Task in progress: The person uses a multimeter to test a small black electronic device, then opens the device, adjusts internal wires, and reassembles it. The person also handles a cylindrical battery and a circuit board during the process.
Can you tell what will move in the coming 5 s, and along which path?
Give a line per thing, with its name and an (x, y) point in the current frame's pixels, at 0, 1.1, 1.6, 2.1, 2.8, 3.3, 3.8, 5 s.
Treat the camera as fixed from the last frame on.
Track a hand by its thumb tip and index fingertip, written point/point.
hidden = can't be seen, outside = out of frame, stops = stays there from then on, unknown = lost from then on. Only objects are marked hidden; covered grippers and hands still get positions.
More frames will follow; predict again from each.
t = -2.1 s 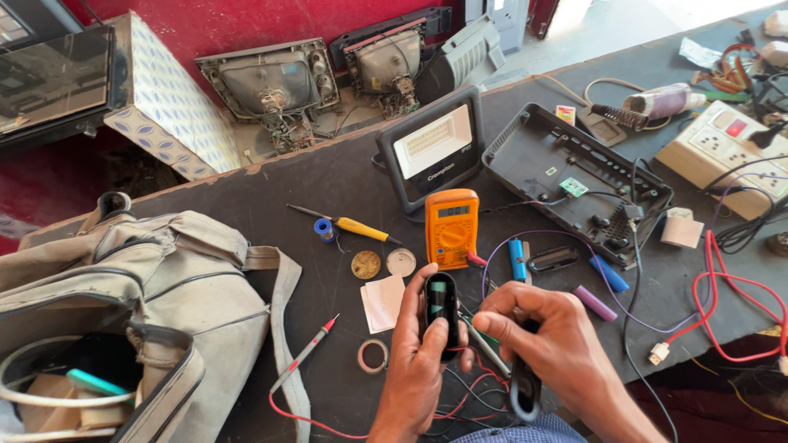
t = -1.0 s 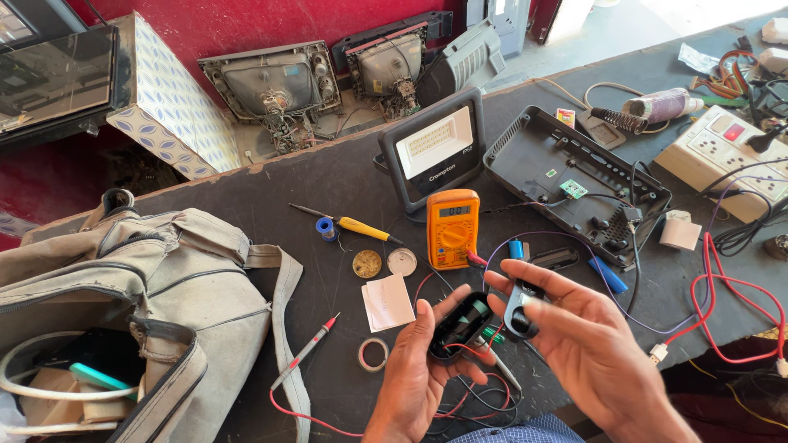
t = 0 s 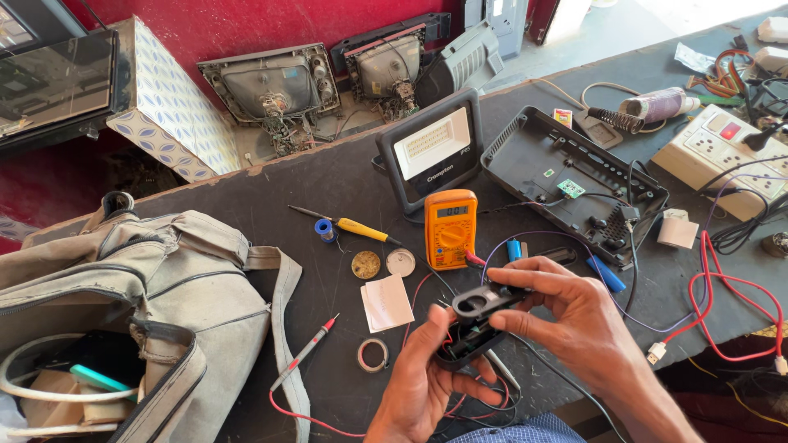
black earbud case top tray with two sockets: (489, 299) (478, 319) (481, 317) (482, 316) (477, 310) (469, 313) (461, 312) (458, 307)
left hand: (428, 306)/(488, 314) (460, 341)/(484, 315) (441, 368)/(469, 305) (452, 347)/(464, 315) (449, 328)/(472, 319) (494, 332)/(477, 320) (498, 332)/(459, 300) (473, 336)/(466, 316)
right hand: (497, 324)/(490, 274) (487, 343)/(475, 285) (493, 344)/(488, 291) (492, 339)/(487, 290) (515, 308)/(494, 290) (506, 311)/(488, 292) (495, 312)/(483, 295) (493, 306)/(478, 294)

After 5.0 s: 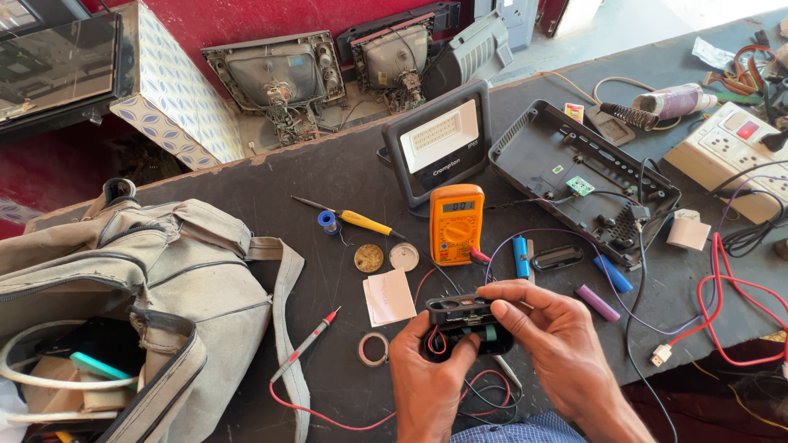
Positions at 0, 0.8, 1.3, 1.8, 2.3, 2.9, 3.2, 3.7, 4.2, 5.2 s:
black earbud charging case shell: (474, 338) (479, 338) (477, 339) (480, 339) (461, 325) (447, 330) (452, 331) (467, 348) (461, 348) (470, 360)
black earbud case top tray with two sockets: (463, 308) (466, 309) (467, 305) (468, 305) (477, 295) (465, 300) (476, 311) (474, 324) (479, 310) (494, 326)
left hand: (478, 338)/(471, 317) (442, 336)/(458, 307) (460, 345)/(460, 305) (448, 335)/(450, 301) (438, 324)/(431, 283) (470, 324)/(441, 283) (478, 331)/(456, 289) (495, 354)/(481, 308) (486, 347)/(469, 309) (466, 339)/(467, 316)
right hand: (499, 308)/(483, 295) (502, 308)/(489, 293) (505, 308)/(491, 291) (503, 308)/(491, 292) (518, 309)/(510, 297) (488, 335)/(492, 322) (479, 324)/(479, 281) (473, 327)/(474, 314) (483, 340)/(451, 317) (467, 332)/(471, 277)

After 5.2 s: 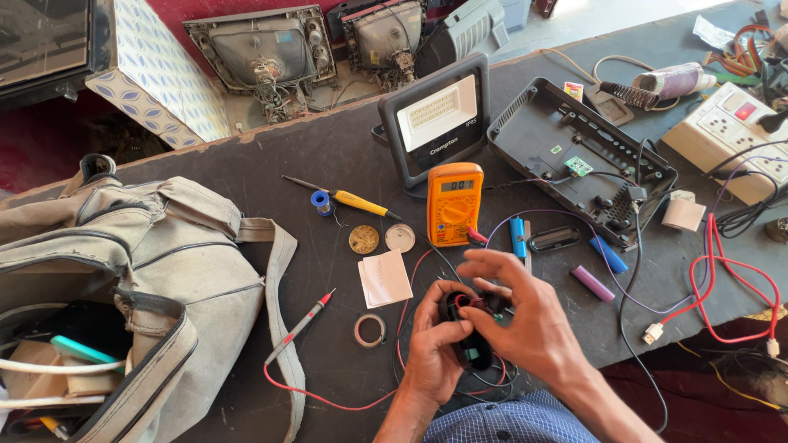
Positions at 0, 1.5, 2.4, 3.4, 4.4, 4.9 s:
black earbud charging case shell: (468, 338) (450, 329) (456, 329) (459, 333) (464, 337) (464, 339)
left hand: (464, 318)/(465, 295) (437, 301)/(438, 281) (437, 289)/(447, 281) (450, 299)/(455, 290) (453, 301)/(460, 295) (446, 301)/(459, 298)
right hand: (465, 311)/(469, 256) (480, 328)/(513, 261) (486, 317)/(513, 256) (486, 315)/(504, 267) (483, 317)/(501, 269) (482, 318)/(496, 272)

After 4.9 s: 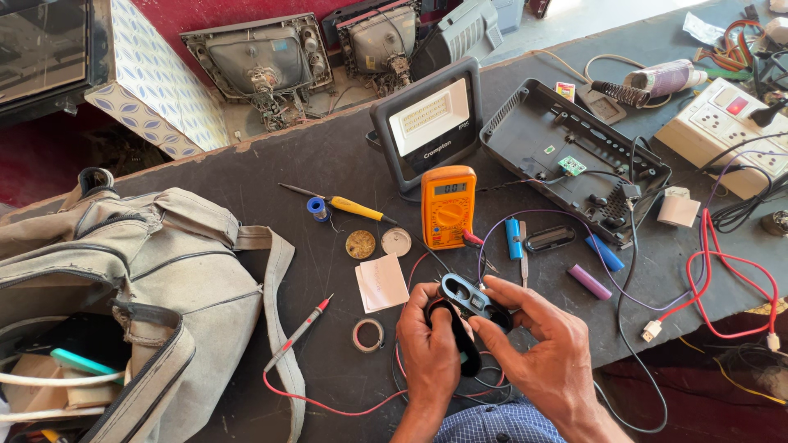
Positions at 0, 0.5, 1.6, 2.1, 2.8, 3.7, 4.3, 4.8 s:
black earbud charging case shell: (461, 343) (453, 331) (446, 328) (443, 326) (452, 330) (459, 335) (460, 337) (448, 323)
black earbud case top tray with two sockets: (475, 302) (473, 307) (461, 310) stops
left hand: (442, 305)/(455, 302) (412, 300)/(439, 284) (405, 295)/(436, 283) (403, 297)/(438, 275) (424, 293)/(444, 281) (436, 301)/(448, 291) (439, 304)/(448, 291) (456, 324)/(445, 281)
right hand: (477, 323)/(490, 276) (473, 328)/(481, 293) (468, 335)/(473, 303) (458, 334)/(464, 302) (475, 331)/(476, 305) (477, 331)/(476, 307) (475, 336)/(476, 311) (467, 336)/(469, 307)

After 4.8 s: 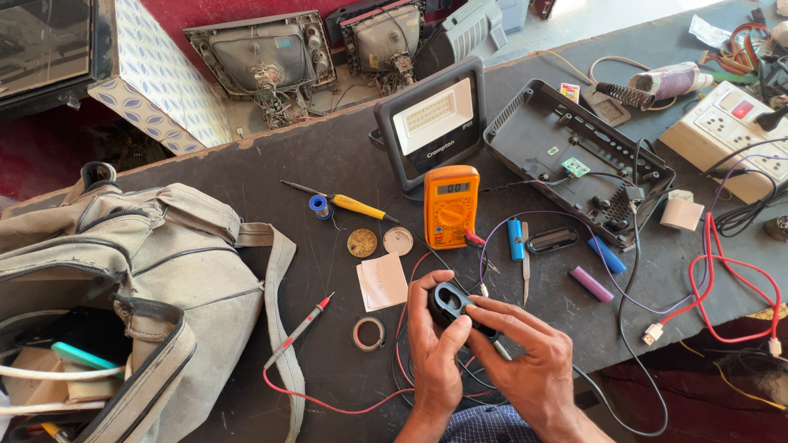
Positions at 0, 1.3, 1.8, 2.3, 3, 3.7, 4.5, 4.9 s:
black earbud charging case shell: (451, 320) (445, 317) (452, 307) (450, 307) (455, 311) (462, 316) (468, 320) (458, 310)
black earbud case top tray with two sockets: (461, 308) (445, 302) (454, 296) (453, 319) (457, 323) (461, 301) (467, 310) (462, 318)
left hand: (459, 321)/(448, 278) (425, 289)/(424, 271) (458, 317)/(434, 270) (459, 332)/(439, 286) (458, 330)/(451, 302) (461, 322)/(448, 283) (467, 339)/(447, 295) (452, 317)/(450, 294)
right hand: (469, 333)/(471, 304) (480, 314)/(469, 298) (479, 326)/(474, 289) (484, 336)/(477, 302) (487, 328)/(483, 305) (493, 297)/(481, 281) (496, 333)/(484, 282) (490, 334)/(480, 294)

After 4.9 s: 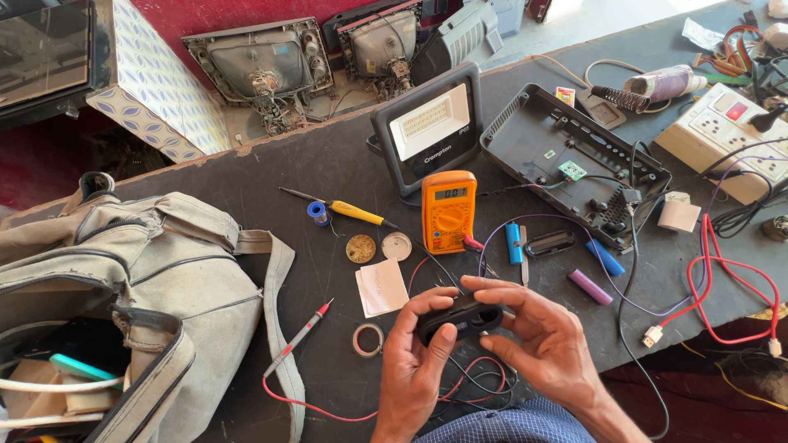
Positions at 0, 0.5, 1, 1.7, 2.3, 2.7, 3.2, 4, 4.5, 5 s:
black earbud charging case shell: (458, 317) (468, 325) (469, 326) (471, 327) (476, 329) (474, 331) (472, 330) (456, 338) stops
left hand: (452, 325)/(450, 301) (445, 315)/(462, 304) (473, 343)/(459, 299) (474, 340)/(461, 299) (478, 342)/(468, 302) (478, 343)/(464, 299) (480, 342)/(467, 302) (467, 348)/(455, 307) (462, 349)/(447, 306) (458, 343)/(446, 305)
right hand: (490, 341)/(479, 301) (489, 325)/(478, 291) (504, 321)/(493, 293) (503, 328)/(491, 294) (499, 344)/(482, 295) (497, 342)/(487, 298) (495, 341)/(487, 298) (484, 346)/(465, 309) (479, 349)/(465, 321) (481, 341)/(464, 321)

